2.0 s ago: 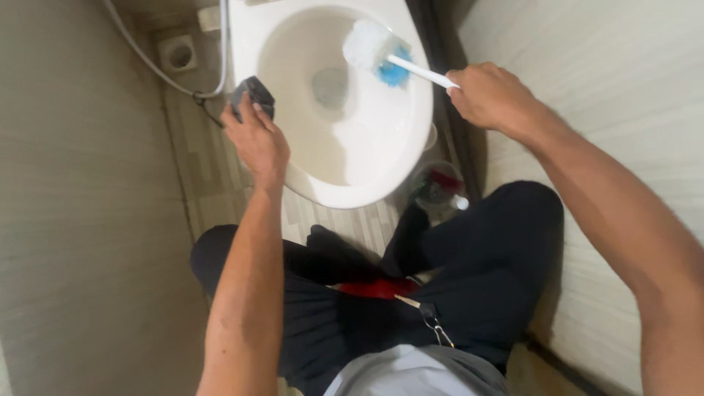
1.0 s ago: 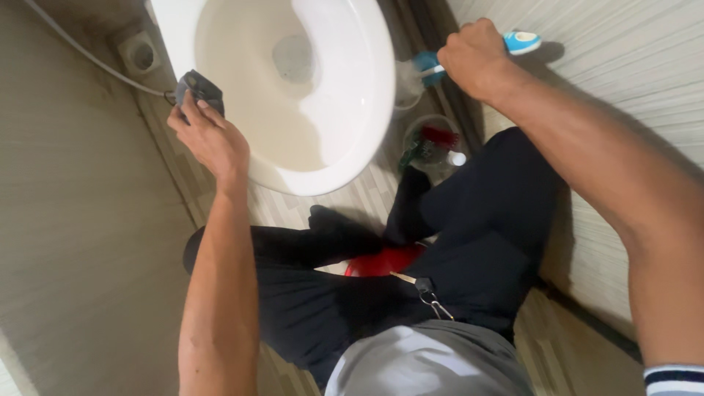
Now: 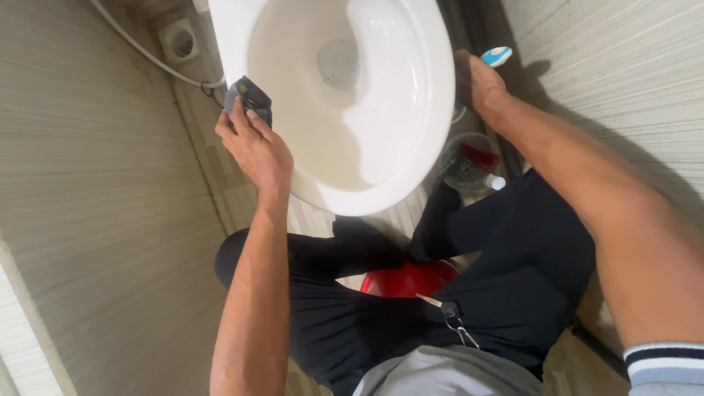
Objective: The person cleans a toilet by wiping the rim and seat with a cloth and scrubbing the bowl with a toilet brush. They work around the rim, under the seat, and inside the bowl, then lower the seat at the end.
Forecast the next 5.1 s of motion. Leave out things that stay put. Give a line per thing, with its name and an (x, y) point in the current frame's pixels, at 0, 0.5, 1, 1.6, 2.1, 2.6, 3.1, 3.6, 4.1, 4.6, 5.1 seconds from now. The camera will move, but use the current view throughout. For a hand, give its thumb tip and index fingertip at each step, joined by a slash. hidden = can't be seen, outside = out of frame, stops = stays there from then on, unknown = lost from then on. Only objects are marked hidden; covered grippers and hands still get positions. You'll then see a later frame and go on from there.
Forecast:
dark gray cloth: (249, 99) (249, 95) (247, 93) (265, 75) outside outside outside outside (218, 162) (232, 179) (255, 182)
white and blue toilet brush: (475, 79) (474, 71) (459, 94) (476, 80) stops
white toilet seat: hidden hidden outside outside outside outside outside outside (329, 32) (352, 85) (354, 96)
left hand: (251, 112)/(237, 97) (253, 110)/(238, 94) (253, 108)/(242, 92) (266, 90)/(252, 67) outside outside outside outside (210, 133)/(188, 101) (254, 199)/(269, 170) (291, 200)/(298, 183)
right hand: (475, 88)/(457, 71) (481, 97)/(467, 82) (488, 88)/(486, 87) (441, 65)/outside outside outside outside outside (473, 41)/(462, 2) (467, 150)/(445, 124) (451, 171)/(422, 151)

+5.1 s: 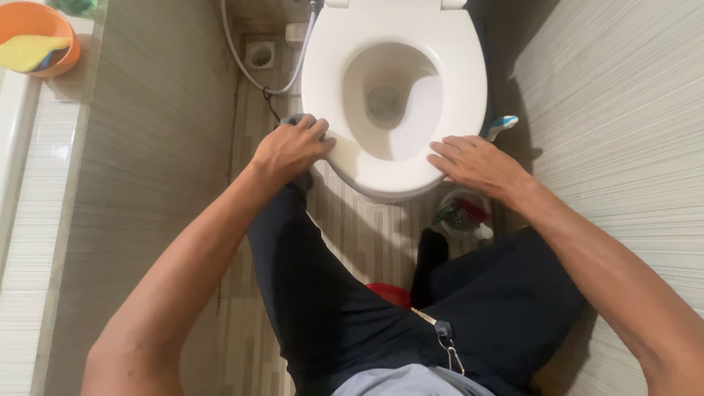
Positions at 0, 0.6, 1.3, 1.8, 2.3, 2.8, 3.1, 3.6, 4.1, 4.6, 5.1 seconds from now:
dark gray cloth: (297, 122) (298, 132) (324, 127) (314, 92) (315, 47) (326, 16) (326, 22) (310, 63) (331, 132) (368, 168) (337, 139)
left hand: (317, 149)/(328, 140) (315, 153)/(326, 144) (351, 152)/(334, 116) (334, 112)/(320, 77) (339, 66)/(321, 31) (355, 31)/outside (350, 41)/(345, 8) (330, 85)/(323, 51) (352, 152)/(346, 129) (393, 185)/(386, 160) (362, 157)/(345, 132)
right hand: (447, 178)/(431, 151) (441, 183)/(428, 159) (413, 125)/(427, 97) (420, 99)/(434, 77) (418, 100)/(430, 82) (412, 101)/(426, 79) (416, 98)/(427, 77) (420, 96)/(431, 74) stops

